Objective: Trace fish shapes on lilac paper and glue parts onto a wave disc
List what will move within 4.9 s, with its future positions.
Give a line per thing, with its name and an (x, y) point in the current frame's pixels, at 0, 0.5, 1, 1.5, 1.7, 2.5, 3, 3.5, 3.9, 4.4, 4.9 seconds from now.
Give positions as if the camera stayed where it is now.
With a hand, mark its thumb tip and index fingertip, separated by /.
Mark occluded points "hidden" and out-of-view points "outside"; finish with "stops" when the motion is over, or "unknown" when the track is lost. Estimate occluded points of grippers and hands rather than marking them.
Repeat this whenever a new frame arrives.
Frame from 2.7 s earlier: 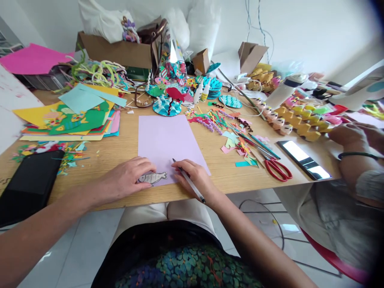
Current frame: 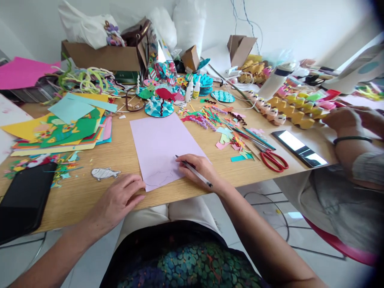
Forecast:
clear pen with black ends: (194, 171) (179, 182) (174, 184) (173, 184) (173, 184) (176, 184) (174, 185) (177, 186) (173, 182) stops
right hand: (181, 168)/(175, 163) (164, 180)/(163, 181) (159, 181)/(158, 182) (159, 181)/(157, 182) (160, 182)/(159, 183) (161, 183)/(161, 184) (161, 182)/(159, 183) (163, 187)/(163, 189) (160, 182)/(158, 182) (163, 185)/(161, 187) (161, 182)/(159, 183)

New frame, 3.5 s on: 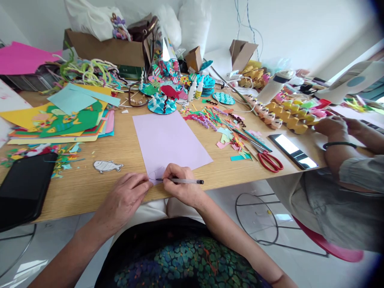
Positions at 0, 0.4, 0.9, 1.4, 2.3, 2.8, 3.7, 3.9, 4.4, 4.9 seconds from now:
right hand: (167, 181)/(167, 183) (163, 176)/(161, 176) (166, 179)/(165, 181) (164, 176)/(163, 177) (167, 179)/(166, 181) (164, 177)/(162, 178) (164, 180)/(162, 181) stops

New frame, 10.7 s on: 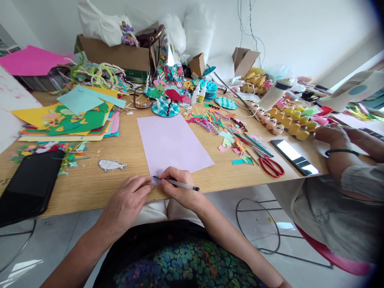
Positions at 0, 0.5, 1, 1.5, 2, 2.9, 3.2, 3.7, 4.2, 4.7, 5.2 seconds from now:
clear pen with black ends: (176, 182) (187, 180) (187, 181) (177, 183) (175, 183) (175, 183) (184, 179) (187, 179) (185, 180) stops
left hand: (148, 191)/(156, 187) (148, 191)/(157, 187) (148, 189)/(157, 186) (148, 188)/(157, 187) (148, 188)/(156, 188) (147, 188)/(155, 187) (148, 188)/(156, 186) (155, 187)/(160, 185) (161, 185)/(168, 181) stops
right hand: (163, 182)/(160, 182) (173, 176)/(169, 176) (171, 178)/(168, 178) (162, 180)/(159, 182) (161, 181)/(158, 182) (163, 181)/(159, 183) (169, 177)/(166, 178) (173, 175)/(170, 176) (171, 176)/(168, 176) stops

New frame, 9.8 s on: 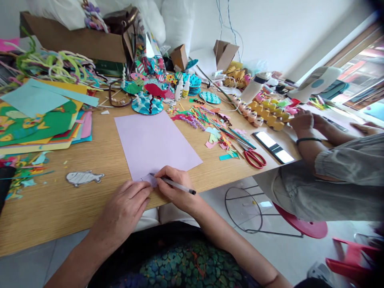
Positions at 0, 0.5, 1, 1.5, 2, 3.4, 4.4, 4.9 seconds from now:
clear pen with black ends: (173, 183) (173, 183) (174, 183) (174, 182) (174, 182) (190, 183) (177, 195) (176, 195)
left hand: (147, 195)/(155, 190) (147, 195)/(155, 191) (147, 195)/(155, 190) (147, 195)/(155, 190) (147, 194)/(154, 189) (145, 194)/(153, 187) (136, 199)/(150, 193) (137, 199)/(148, 193)
right hand: (158, 180)/(156, 181) (159, 180)/(156, 181) (160, 180)/(156, 181) (160, 180)/(157, 181) (159, 180)/(157, 181) (173, 179)/(170, 178) (161, 193)/(158, 194) (160, 194)/(157, 195)

